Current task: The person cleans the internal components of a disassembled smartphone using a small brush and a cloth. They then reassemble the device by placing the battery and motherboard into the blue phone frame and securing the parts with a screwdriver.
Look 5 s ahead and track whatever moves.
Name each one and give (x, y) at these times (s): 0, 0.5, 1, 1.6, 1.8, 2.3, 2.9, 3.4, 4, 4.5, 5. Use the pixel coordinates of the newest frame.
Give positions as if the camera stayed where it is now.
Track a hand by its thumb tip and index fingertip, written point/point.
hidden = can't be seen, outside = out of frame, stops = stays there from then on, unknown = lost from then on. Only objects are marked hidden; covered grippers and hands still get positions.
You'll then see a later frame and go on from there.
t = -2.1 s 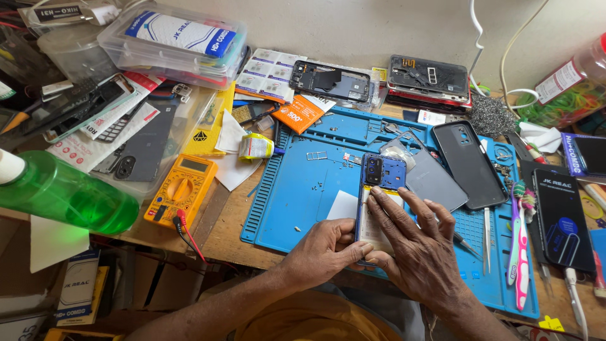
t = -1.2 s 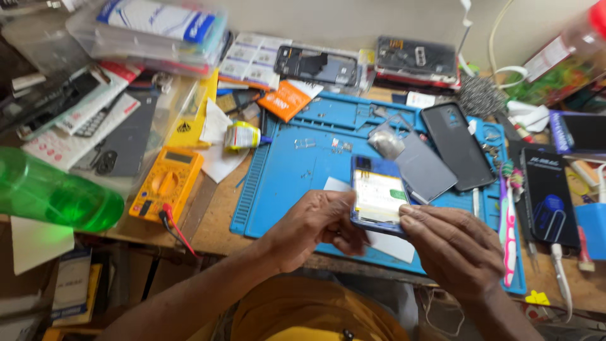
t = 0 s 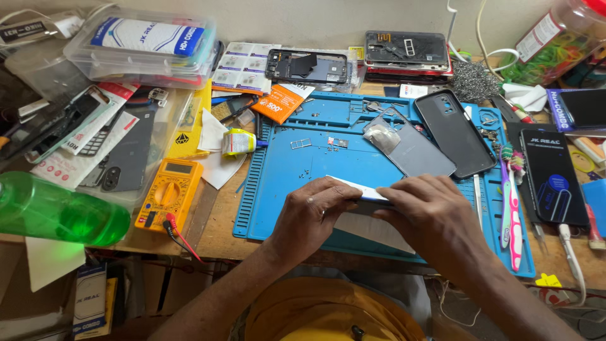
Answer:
blue smartphone with exposed battery: (373, 199) (382, 209) (388, 208) (402, 193) (398, 188) (371, 189) (370, 193) (371, 193) (370, 198) (392, 203) (391, 203)
left hand: (352, 204)/(358, 191) (350, 206)/(356, 193) (353, 203)/(360, 191) (368, 201)/(369, 173) (399, 193)/(406, 165) (339, 188)/(334, 173) (351, 194)/(354, 185) (359, 192)/(360, 186) (341, 192)/(342, 183) (383, 207)/(387, 192) (392, 203)/(393, 194)
right hand: (381, 212)/(382, 196) (413, 219)/(415, 198) (438, 221)/(444, 205) (448, 209)/(458, 182) (427, 205)/(431, 180) (401, 213)/(405, 191) (385, 203)/(387, 190) (385, 203)/(385, 189) (410, 210)/(412, 194) (424, 211)/(427, 196) (425, 213)/(432, 199)

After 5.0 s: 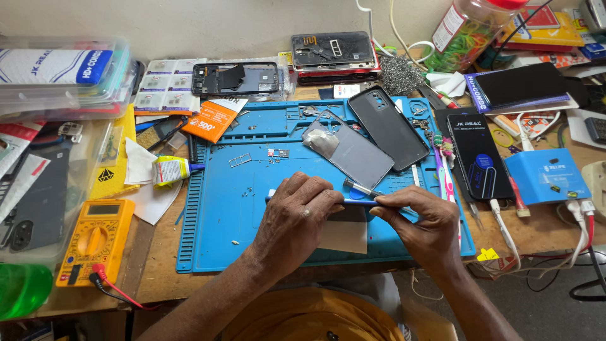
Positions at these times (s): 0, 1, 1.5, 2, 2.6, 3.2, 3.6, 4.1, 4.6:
blue smartphone with exposed battery: (347, 204) (306, 208) (326, 212) (318, 214) stops
black and silver precision screwdriver: (365, 190) (365, 190) (376, 195) (405, 160) (260, 159) (292, 147) (436, 193) (423, 200) (389, 192)
left hand: (339, 211)/(338, 201) outside/(203, 280) (323, 261)/(319, 210) (311, 278)/(303, 222) (309, 287)/(301, 225) (302, 286)/(294, 222) (342, 272)/(340, 209) (330, 268)/(328, 202) (275, 237)/(267, 183)
right hand: (375, 213)/(379, 198) (360, 240)/(342, 227) (392, 208)/(387, 191) (387, 181)/(398, 155) (257, 179)/(259, 123) (280, 165)/(304, 106) (422, 196)/(484, 170) (407, 207)/(459, 181) (377, 199)/(421, 168)

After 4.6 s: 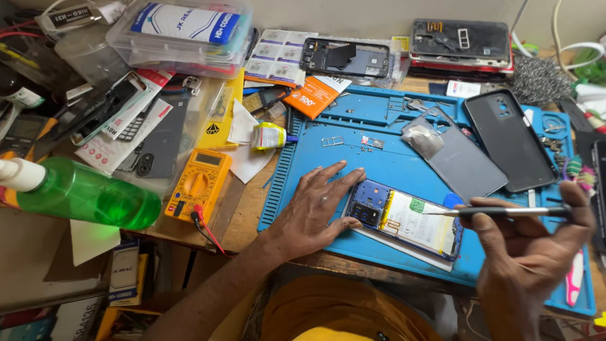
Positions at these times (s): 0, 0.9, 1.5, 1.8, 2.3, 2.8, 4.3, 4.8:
black and silver precision screwdriver: (502, 211) (357, 142) (364, 140) (373, 139) (539, 184) (578, 191) (532, 173) (515, 139)
left hand: (356, 226)/(361, 171) (352, 235)/(350, 194) (353, 237)/(352, 193) (353, 240)/(353, 196) (420, 278)/(434, 213) (423, 286)/(437, 219) stops
right hand: (483, 215)/(554, 194) (401, 168)/(436, 128) (408, 166)/(446, 129) (410, 164)/(447, 130) (522, 235)/(601, 220) (520, 240)/(594, 228) (508, 241)/(579, 219) (479, 224)/(509, 189)

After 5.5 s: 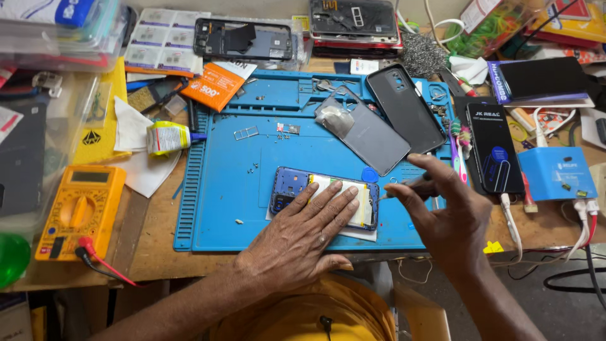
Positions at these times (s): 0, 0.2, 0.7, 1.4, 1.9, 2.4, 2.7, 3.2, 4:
black and silver precision screwdriver: (414, 188) (412, 186) (415, 185) (415, 183) (422, 162) (263, 138) (267, 138) (267, 139) (286, 142)
left hand: (353, 270)/(354, 201) (352, 270)/(355, 200) (352, 267)/(356, 198) (353, 267)/(355, 198) (353, 275)/(358, 208) (331, 302)/(325, 268) (336, 301)/(327, 270) (336, 303)/(327, 271) (285, 238)/(280, 239)
right hand: (393, 195)/(408, 158) (390, 193)/(407, 155) (387, 193)/(409, 154) (390, 195)/(415, 153) (403, 170)/(402, 152) (259, 150)/(260, 102) (265, 146)/(268, 99) (265, 150)/(267, 104) (282, 148)/(299, 97)

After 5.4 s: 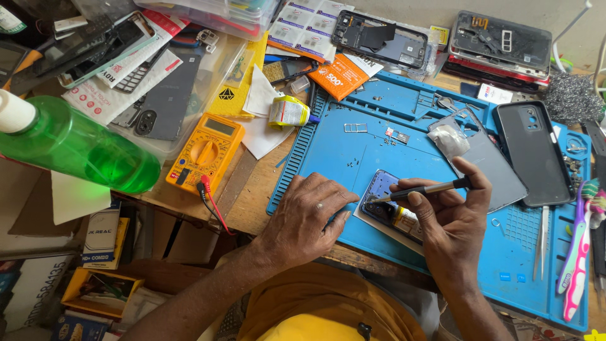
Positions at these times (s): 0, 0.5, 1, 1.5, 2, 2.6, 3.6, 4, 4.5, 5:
black and silver precision screwdriver: (421, 190) (387, 185) (378, 189) (383, 185) (392, 180) (410, 148) (459, 188) (453, 205) (453, 206) (451, 217)
left hand: (345, 216)/(354, 200) (417, 310)/(432, 271) (442, 324)/(442, 282) (444, 322)/(447, 274) (438, 316)/(434, 274) (435, 306)/(462, 265) (407, 298)/(404, 279) (363, 228)/(368, 214) (362, 227)/(366, 213) (371, 238)/(384, 206)
right hand: (413, 196)/(452, 162) (372, 201)/(380, 162) (380, 193)/(377, 158) (382, 200)/(377, 162) (370, 197)/(385, 156) (397, 154)/(426, 112) (446, 186)/(492, 153) (441, 205)/(480, 177) (442, 207)/(482, 179) (432, 219)/(477, 194)

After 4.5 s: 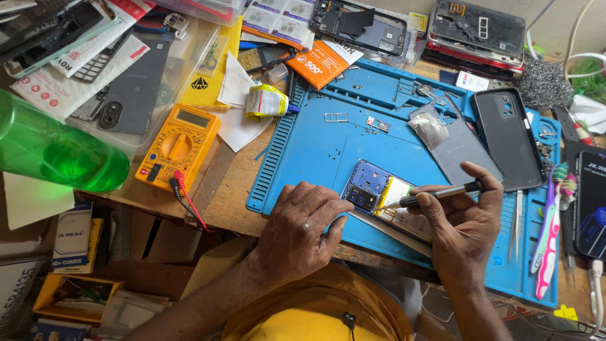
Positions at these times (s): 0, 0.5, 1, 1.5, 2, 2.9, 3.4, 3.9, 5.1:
black and silver precision screwdriver: (434, 196) (432, 207) (409, 196) (407, 200) (396, 207) (407, 133) (380, 123) (398, 122) (443, 153)
left hand: (343, 221)/(347, 207) (353, 232)/(365, 199) (351, 231)/(365, 200) (352, 233)/(368, 202) (347, 230)/(366, 204) (337, 232)/(355, 196) (299, 200)/(309, 169) (313, 203)/(321, 171) (371, 217)/(376, 182)
right hand: (423, 197)/(462, 167) (413, 210)/(457, 184) (388, 206)/(401, 171) (383, 210)/(401, 172) (386, 215)/(403, 178) (390, 142)/(430, 94) (367, 133)/(393, 86) (386, 129)/(427, 82) (432, 153)/(474, 122)

